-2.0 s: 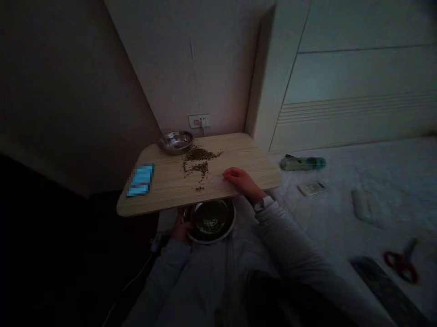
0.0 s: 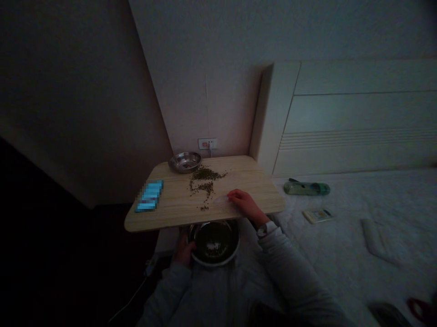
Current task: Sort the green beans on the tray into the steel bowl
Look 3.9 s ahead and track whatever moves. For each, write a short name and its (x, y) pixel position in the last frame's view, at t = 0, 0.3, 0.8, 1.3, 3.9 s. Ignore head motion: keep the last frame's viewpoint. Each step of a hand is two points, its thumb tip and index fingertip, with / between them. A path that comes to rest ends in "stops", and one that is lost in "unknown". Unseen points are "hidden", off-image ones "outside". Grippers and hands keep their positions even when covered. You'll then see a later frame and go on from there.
small clear plastic scraper: (221, 200) (222, 200) (221, 201) (221, 200) (230, 189)
left hand: (196, 245)/(195, 230) (196, 246)/(190, 228) (193, 248)/(191, 231) (191, 247)/(191, 244) (188, 242)/(188, 241)
right hand: (229, 198)/(229, 198) (229, 198)/(229, 197) (229, 198)/(229, 198) (229, 198)/(228, 197) (230, 186)/(231, 193)

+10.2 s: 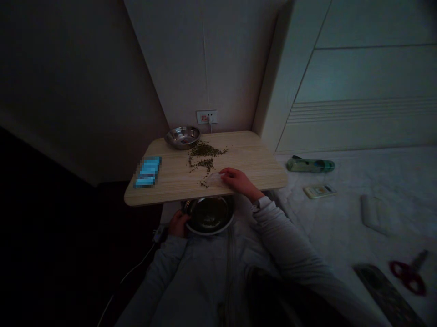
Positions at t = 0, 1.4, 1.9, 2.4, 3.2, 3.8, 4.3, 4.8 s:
small clear plastic scraper: (215, 179) (214, 181) (212, 182) (211, 184) (210, 186) (211, 186) (215, 180) (208, 188)
right hand: (222, 178)/(218, 175) (221, 179)/(218, 177) (220, 181)/(217, 178) (219, 184)/(216, 181) (218, 186)/(215, 183) (219, 185)/(216, 183) (222, 178)/(221, 177) (214, 188)/(213, 185)

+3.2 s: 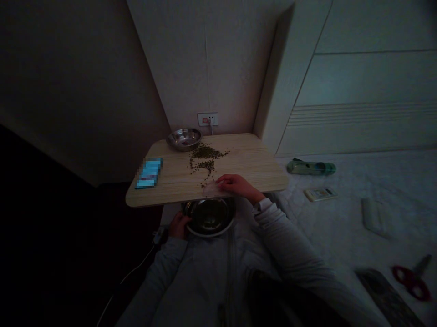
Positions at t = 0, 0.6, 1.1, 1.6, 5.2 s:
small clear plastic scraper: (211, 188) (212, 188) (216, 182) (209, 190) (211, 178)
right hand: (219, 187)/(216, 185) (219, 187)/(216, 184) (222, 180)/(221, 179) (215, 190)/(214, 187) (220, 175)/(216, 174)

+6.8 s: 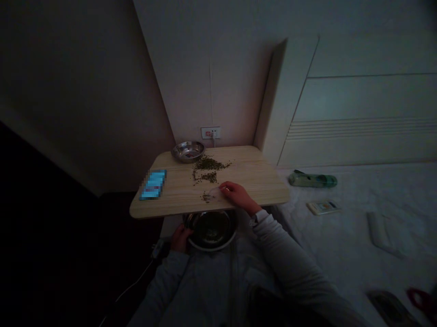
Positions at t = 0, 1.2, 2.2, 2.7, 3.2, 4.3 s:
right hand: (222, 190)/(218, 190) (221, 193)/(217, 192) (219, 194)/(216, 193) (218, 193)/(216, 193) (216, 197)/(214, 196) (226, 188)/(225, 189)

